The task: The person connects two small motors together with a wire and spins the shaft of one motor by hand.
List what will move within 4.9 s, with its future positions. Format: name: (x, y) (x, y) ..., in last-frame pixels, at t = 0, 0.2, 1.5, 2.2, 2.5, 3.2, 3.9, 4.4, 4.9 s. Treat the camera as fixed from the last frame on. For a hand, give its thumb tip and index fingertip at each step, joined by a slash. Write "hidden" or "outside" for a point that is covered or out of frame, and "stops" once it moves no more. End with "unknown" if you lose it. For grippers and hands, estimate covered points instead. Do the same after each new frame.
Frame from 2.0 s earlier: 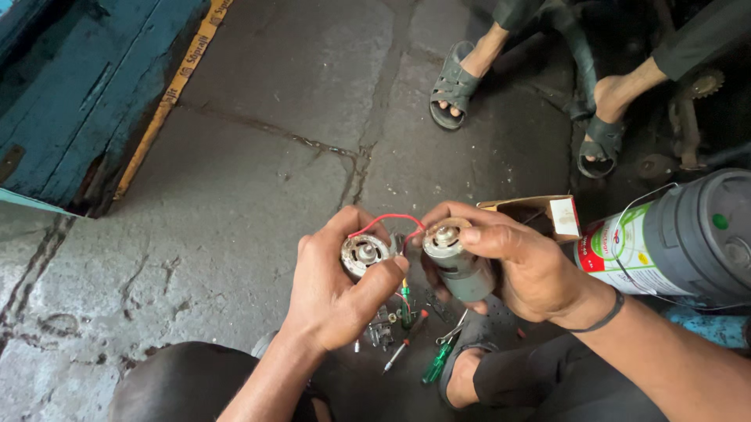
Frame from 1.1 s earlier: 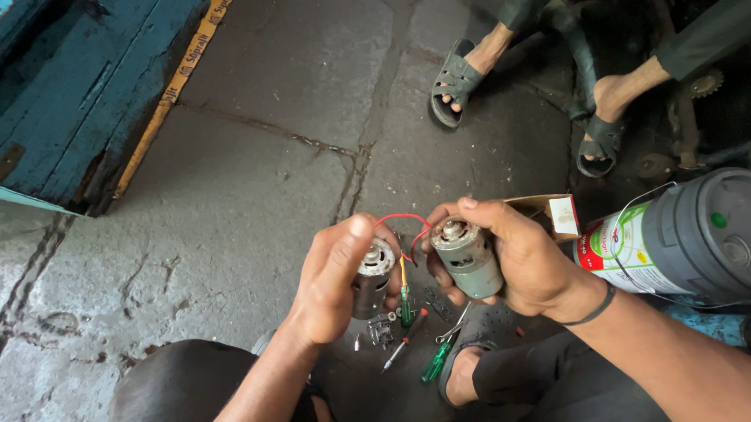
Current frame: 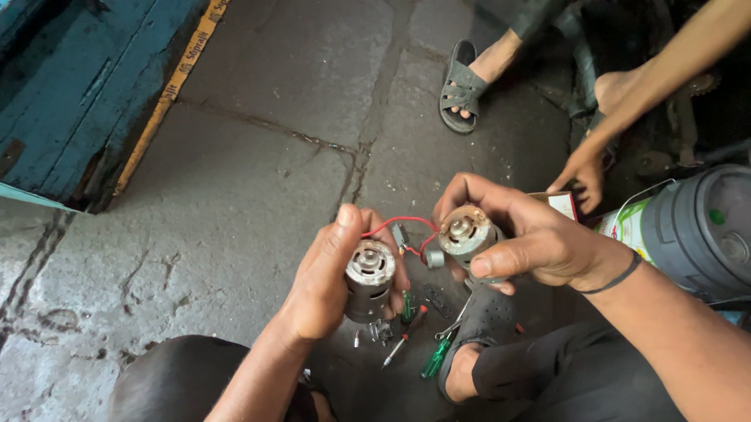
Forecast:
silver DC motor with red lead: (368, 277) (366, 278) (375, 222) (378, 234) (374, 238) (360, 253) (360, 249) (361, 238) (359, 248)
pale grey-green DC motor: (472, 241) (465, 234) (441, 219) (432, 220) (433, 221) (416, 234) (414, 233) (412, 226) (401, 233)
loose thin red wire: hidden (416, 299) (387, 292) (414, 306) (427, 313) stops
left hand: (341, 205)/(388, 261) (311, 187)/(391, 245) (406, 239)/(385, 193) (422, 258)/(400, 217) (416, 255)/(394, 224) (393, 251)/(381, 224) (389, 248)/(376, 222) (408, 250)/(380, 215) (406, 247)/(391, 211)
right hand: (480, 268)/(447, 227) (480, 238)/(428, 223) (436, 244)/(420, 196) (430, 247)/(417, 198) (431, 246)/(424, 198) (419, 277)/(400, 207) (423, 273)/(399, 205) (424, 245)/(411, 190) (418, 244)/(419, 215)

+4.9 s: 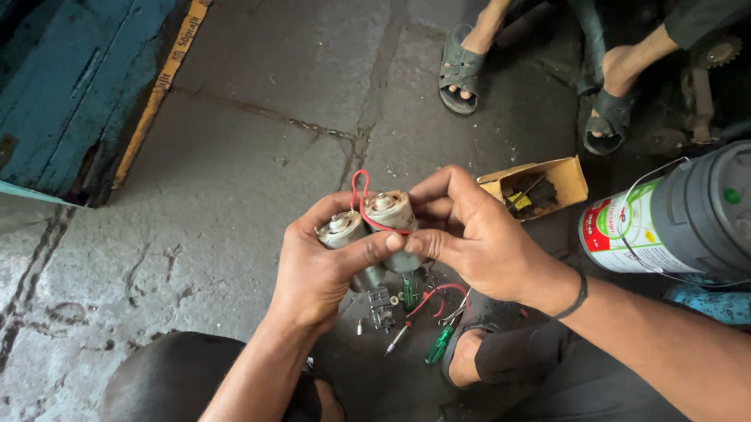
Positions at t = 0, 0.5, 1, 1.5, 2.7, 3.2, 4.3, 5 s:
silver DC motor with red lead: (349, 241) (345, 238) (322, 240) (306, 233) (312, 238) (315, 239) (324, 245) (313, 235)
pale grey-green DC motor: (393, 225) (392, 225) (385, 247) (367, 229) (360, 216) (363, 220) (379, 238) (392, 229)
loose thin red wire: (439, 292) (439, 292) (429, 281) (424, 276) (392, 224) (390, 237) hidden hidden
left hand: (397, 240)/(383, 202) (396, 236)/(382, 199) (368, 265)/(369, 197) (373, 251)/(355, 200) (378, 246)/(344, 200) (381, 251)/(347, 204) (388, 277)/(368, 220) (375, 257)/(362, 208)
right hand: (410, 236)/(412, 206) (416, 226)/(412, 205) (410, 269)/(402, 245) (423, 208)/(410, 203) (401, 200)/(394, 174) (392, 218)/(389, 204) (396, 231)/(403, 234) (416, 220)/(419, 224)

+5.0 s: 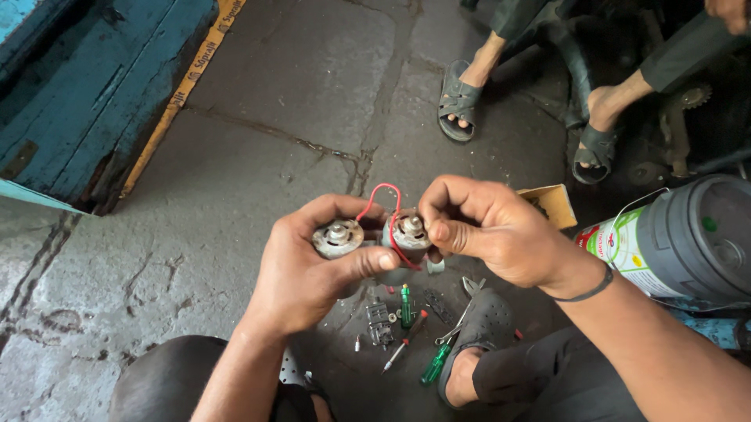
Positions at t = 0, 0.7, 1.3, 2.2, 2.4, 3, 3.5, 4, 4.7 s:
silver DC motor with red lead: (338, 240) (346, 268) (367, 272) (359, 270) (361, 266) (364, 258) (355, 252) (361, 261) (351, 259)
pale grey-green DC motor: (408, 237) (423, 262) (412, 269) (398, 250) (397, 241) (425, 216) (426, 216) (424, 217) (377, 215)
loose thin red wire: hidden (464, 274) (461, 287) (487, 320) (431, 235) (484, 316) (474, 302) (472, 300) (454, 247)
left hand: (394, 261)/(380, 218) (376, 230)/(373, 224) (400, 238)/(399, 213) (347, 202)/(374, 216) (344, 203)/(374, 213) (346, 221)/(373, 207) (344, 202)/(370, 224) (355, 219)/(377, 221) (371, 235)/(362, 191)
right hand: (431, 228)/(432, 233) (455, 224)/(451, 233) (428, 236)/(428, 241) (413, 229)/(410, 225) (394, 278)/(413, 230) (438, 210)/(426, 220) (440, 212)/(432, 219) (437, 215)/(429, 220) (437, 209)/(442, 209)

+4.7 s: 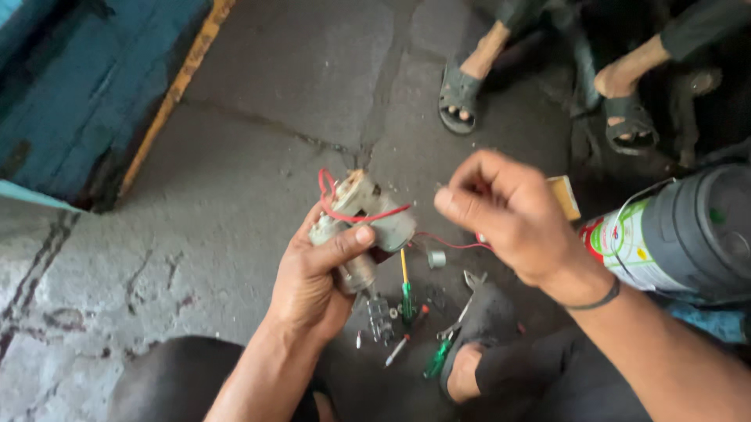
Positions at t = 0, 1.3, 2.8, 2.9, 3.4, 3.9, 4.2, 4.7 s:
silver DC motor with red lead: (349, 258) (342, 256) (343, 245) (349, 242) (361, 242) (349, 239) (368, 266) (373, 250)
pale grey-green DC motor: (375, 212) (372, 211) (386, 217) (396, 219) (409, 218) (441, 216) (428, 219) (429, 196)
loose thin red wire: (455, 245) hidden (455, 225) (455, 225) (457, 227) (472, 219) (480, 215) (484, 196)
left hand: (369, 233)/(360, 188) (366, 229)/(352, 195) (387, 238)/(368, 205) (397, 247)/(380, 211) (405, 245)/(386, 220) (383, 234)/(375, 220) (392, 236)/(388, 237) (379, 195)/(392, 204)
right hand: (437, 205)/(442, 205) (417, 247)/(411, 243) (419, 254)/(413, 215) (406, 269)/(402, 212) (416, 263)/(404, 213) (458, 227)/(429, 208) (433, 238)/(419, 213) (439, 205)/(432, 204)

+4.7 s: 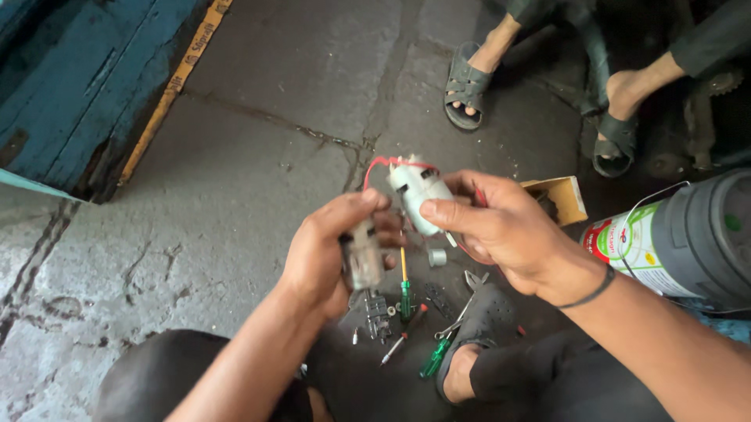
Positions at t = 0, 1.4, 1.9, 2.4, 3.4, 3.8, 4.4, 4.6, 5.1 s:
silver DC motor with red lead: (361, 252) (347, 246) (345, 246) (351, 249) (349, 246) (347, 235) (351, 236) stops
pale grey-green DC motor: (421, 196) (384, 209) (379, 207) (386, 212) (383, 204) (378, 191) (388, 200) (390, 200) (385, 195)
loose thin red wire: (479, 197) (454, 199) (452, 211) (450, 223) (446, 220) (444, 230) (459, 276) (459, 278) hidden
left hand: (368, 194)/(382, 204) (351, 209)/(381, 174) (338, 204)/(383, 174) (351, 207)/(389, 176) (348, 200)/(380, 176) (361, 192)/(370, 169) (376, 202)/(376, 174) stops
right hand: (431, 206)/(425, 203) (449, 210)/(446, 193) (422, 246)/(435, 233) (416, 248)/(441, 238) (425, 257)/(431, 242) (406, 250)/(414, 255) (411, 245)/(401, 252) (409, 247)/(400, 249) (407, 248)/(417, 241)

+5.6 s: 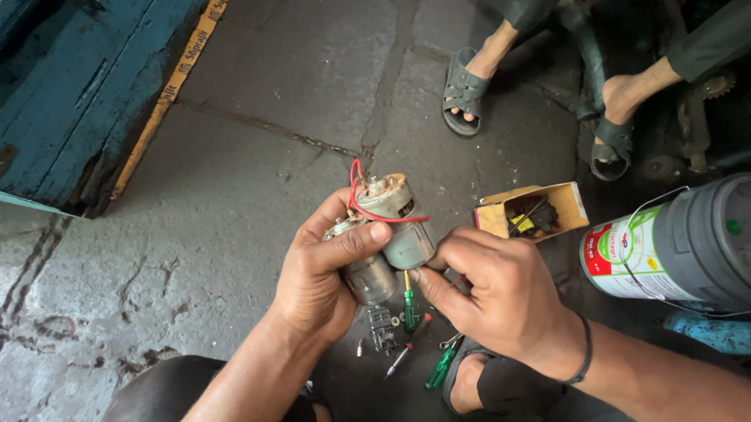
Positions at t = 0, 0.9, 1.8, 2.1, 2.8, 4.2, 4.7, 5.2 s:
silver DC motor with red lead: (363, 267) (366, 270) (345, 284) (344, 283) (350, 287) stops
pale grey-green DC motor: (397, 222) (408, 225) (416, 226) (413, 227) (411, 236) stops
loose thin red wire: hidden hidden (507, 234) hidden hidden (435, 293) (492, 331) (460, 226)
left hand: (381, 228)/(380, 194) (396, 232)/(393, 201) (370, 208)/(384, 217) (366, 203)/(379, 217) (381, 220)/(383, 223) (366, 198)/(389, 227) (368, 204)/(383, 225) (374, 202)/(383, 225)
right hand: (419, 277)/(437, 272) (437, 273)/(419, 284) (461, 249)/(466, 251) (458, 249)/(466, 242) (458, 259)/(475, 257) (461, 260)/(471, 285) (471, 251)/(468, 293) (457, 269)/(458, 269)

